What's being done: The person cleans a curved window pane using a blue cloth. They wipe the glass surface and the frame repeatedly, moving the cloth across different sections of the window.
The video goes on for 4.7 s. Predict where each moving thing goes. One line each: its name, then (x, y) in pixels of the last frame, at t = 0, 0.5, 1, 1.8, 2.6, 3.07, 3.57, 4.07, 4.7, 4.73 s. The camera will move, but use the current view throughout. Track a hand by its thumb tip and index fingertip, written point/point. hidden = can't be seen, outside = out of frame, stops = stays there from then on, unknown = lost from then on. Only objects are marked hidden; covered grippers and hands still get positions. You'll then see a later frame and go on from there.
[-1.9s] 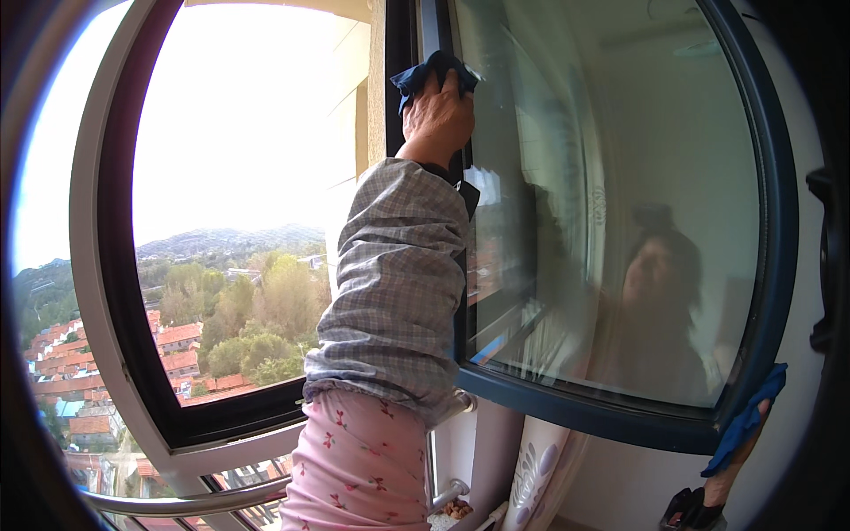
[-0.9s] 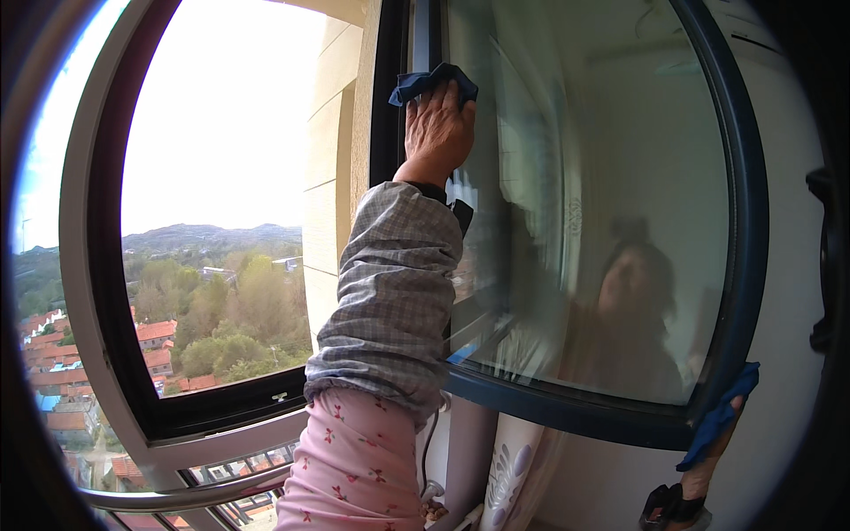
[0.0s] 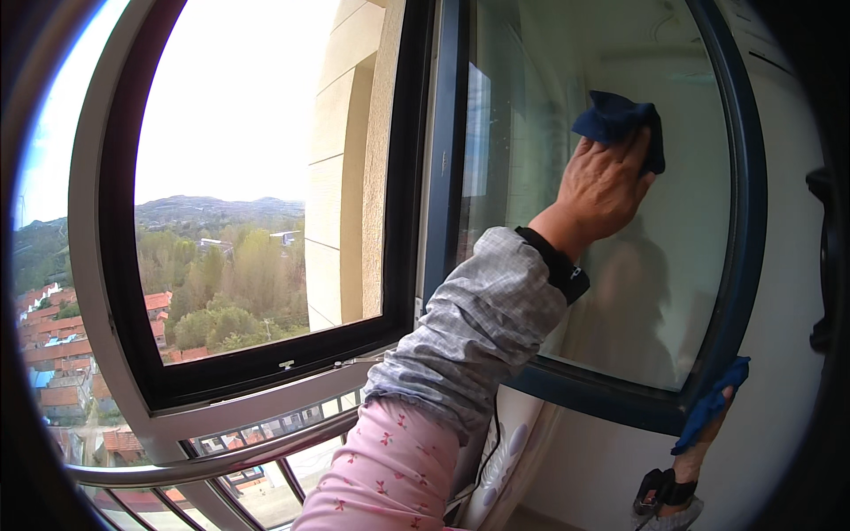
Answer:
dark navy cloth: (620, 122) (520, 140) (527, 106) (532, 118) (468, 76) (595, 84) (588, 63) (631, 79) (713, 174) (712, 161)
left hand: (648, 184)/(641, 131) (557, 190)/(538, 147) (574, 176)/(554, 125) (564, 166)/(544, 116) (505, 102)/(479, 73) (617, 130)/(595, 88) (631, 105)/(602, 64) (662, 131)/(647, 87) (723, 232)/(730, 183) (724, 219)/(729, 171)
right hand: (727, 391)/(730, 373) (725, 390)/(727, 371) (727, 391)/(727, 372) (725, 392)/(732, 375) (725, 401)/(730, 380) (726, 392)/(725, 373) (724, 396)/(711, 379) stops

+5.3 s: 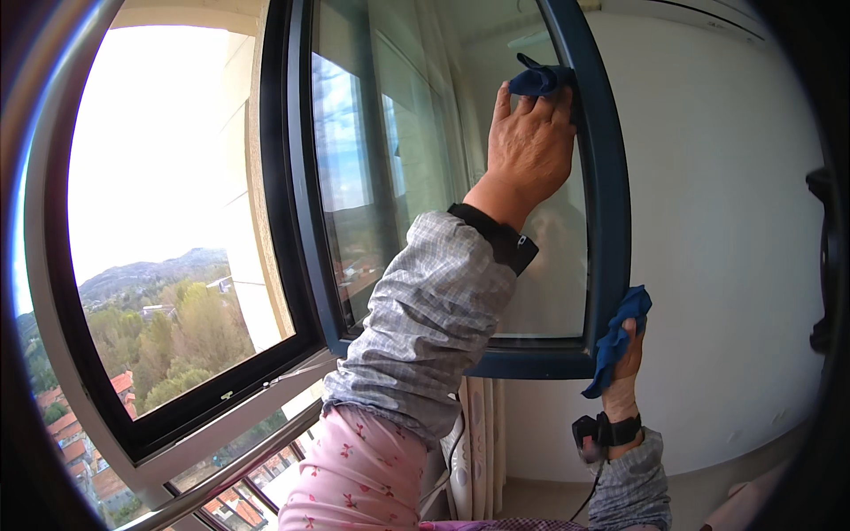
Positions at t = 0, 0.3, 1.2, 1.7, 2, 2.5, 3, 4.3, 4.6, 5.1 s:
dark navy cloth: (542, 81) (549, 111) (515, 98) (383, 304) (436, 498) (453, 444) (573, 198) (567, 139) (576, 174) (574, 140)
bright blue cloth: (618, 337) (617, 338) (619, 336) (633, 333) (432, 435) (416, 410) (451, 369) (480, 374) stops
left hand: (567, 130)/(562, 89) (577, 161)/(572, 116) (529, 142)/(519, 99) (400, 324)/(394, 295) (451, 461)/(464, 424) (401, 409)/(436, 395) (458, 391)/(454, 372) (482, 387)/(480, 366) stops
right hand: (634, 321)/(624, 310) (637, 321)/(627, 308) (636, 319)/(624, 311) (651, 319)/(637, 311) (451, 440)/(447, 407) (452, 454)/(439, 427) (588, 213)/(587, 180) (583, 149)/(580, 132) (584, 174)/(590, 159) (584, 148)/(594, 143)

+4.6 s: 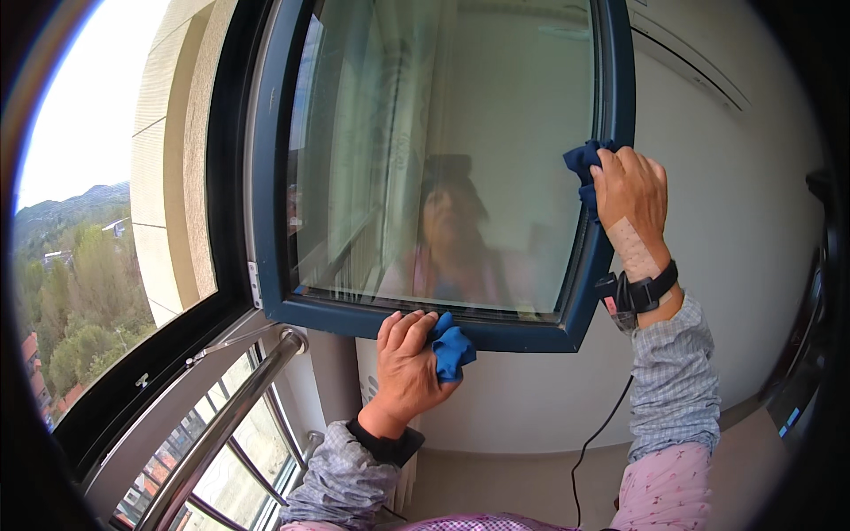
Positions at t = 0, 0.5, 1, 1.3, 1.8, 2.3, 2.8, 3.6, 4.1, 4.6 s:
dark navy cloth: (586, 166) (587, 135) (575, 117) (551, 110) (506, 41) (489, 36) (496, 59) (453, 144) (450, 151) (433, 261)
right hand: (594, 168)/(603, 157) (594, 146)/(604, 144) (585, 131)/(580, 109) (568, 118)/(561, 98) (518, 47)/(505, 29) (497, 46)/(482, 32) (507, 68)/(490, 51) (469, 159)/(451, 151) (473, 150)/(456, 137) (456, 230)/(439, 220)

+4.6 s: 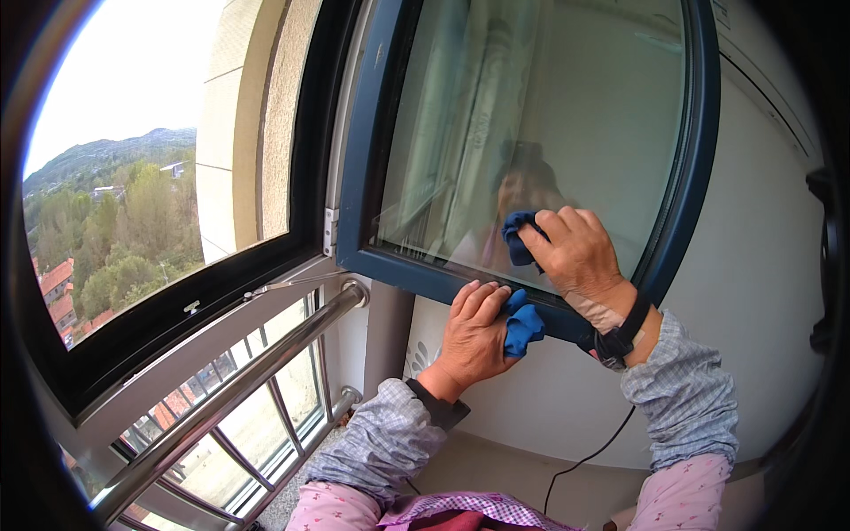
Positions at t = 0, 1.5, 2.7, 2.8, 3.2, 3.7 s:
dark navy cloth: (521, 236) (462, 433) (426, 508) stops
bright blue cloth: (522, 324) (474, 378) (649, 385) (648, 398) (606, 462) outside
left hand: (517, 335)/(514, 310) (493, 379)/(493, 370) (441, 379)/(447, 387) (456, 396)/(458, 404) (461, 457)/(457, 462) (436, 508)/(431, 509)
right hand: (547, 211)/(533, 197) (476, 419)/(490, 360) (677, 378)/(667, 352) (673, 384)/(661, 365) (614, 450)/(626, 443) outside

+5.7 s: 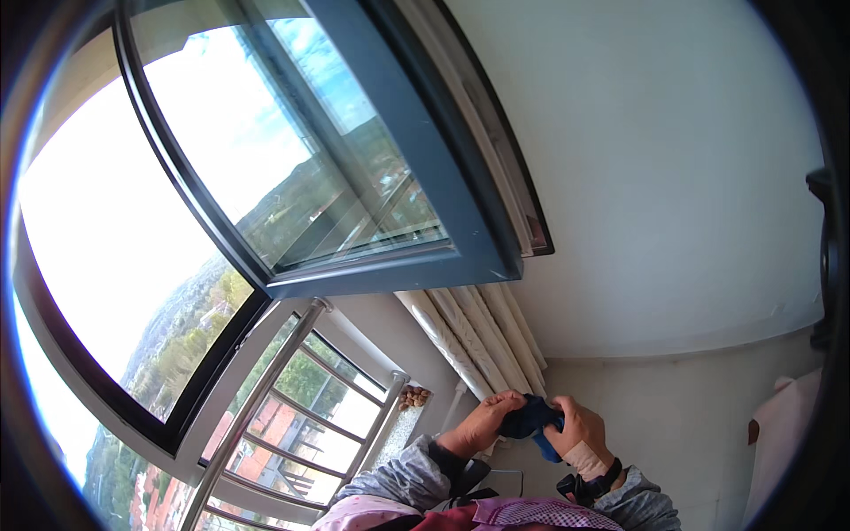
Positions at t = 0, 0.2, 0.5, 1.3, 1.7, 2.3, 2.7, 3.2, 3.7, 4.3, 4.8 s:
dark navy cloth: (523, 419) (514, 402) (477, 381) (444, 332) (441, 351) (455, 368) (472, 396) (300, 274) (379, 198) (314, 211) (340, 187)
bright blue cloth: (549, 443) (504, 438) (457, 436) (383, 409) (417, 389) (444, 370) (452, 382) (574, 236) (559, 237) (559, 231) (534, 240)
left hand: (518, 403)/(524, 405) (440, 388)/(448, 392) (407, 407)/(419, 384) (358, 360)/(347, 342) (352, 360)/(346, 343) (356, 378)/(367, 351) (386, 417)/(398, 422) (252, 316)/(254, 296) (348, 228)/(333, 207) (303, 212)/(285, 202) (324, 216)/(294, 192)
right hand: (547, 423)/(552, 405) (510, 416)/(505, 400) (425, 385)/(424, 371) (349, 368)/(361, 343) (386, 348)/(389, 346) (421, 317)/(411, 313) (421, 339)/(412, 330) (592, 145)/(584, 116) (571, 158)/(563, 118) (572, 175)/(567, 119) (548, 223)/(557, 115)

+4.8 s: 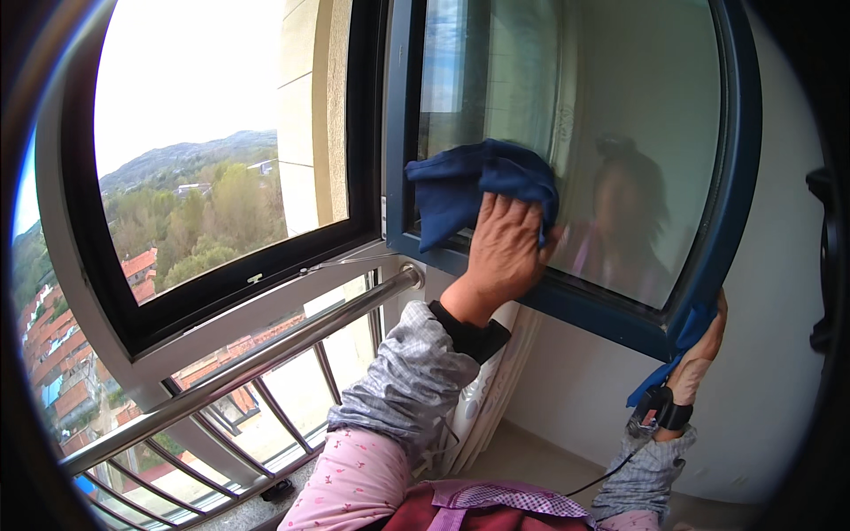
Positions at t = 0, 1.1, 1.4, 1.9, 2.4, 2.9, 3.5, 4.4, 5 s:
dark navy cloth: (478, 182) (442, 197) (416, 131) (424, 112) (424, 81) (435, 48) (575, 11) (410, 19) (444, 22)
left hand: (547, 224)/(532, 180) (509, 219)/(492, 189) (478, 139)/(446, 123) (481, 123)/(456, 102) (481, 89)/(454, 67) (487, 58)/(461, 34) (649, 46)/(631, 8) (478, 9)/outside (493, 22)/outside
right hand: (723, 345)/(720, 281) (718, 340)/(720, 283) (714, 360)/(721, 283) (718, 327)/(720, 286) (719, 330)/(720, 285) (715, 335)/(718, 290) (722, 323)/(716, 294) (719, 336)/(717, 288) (720, 330)/(713, 288)

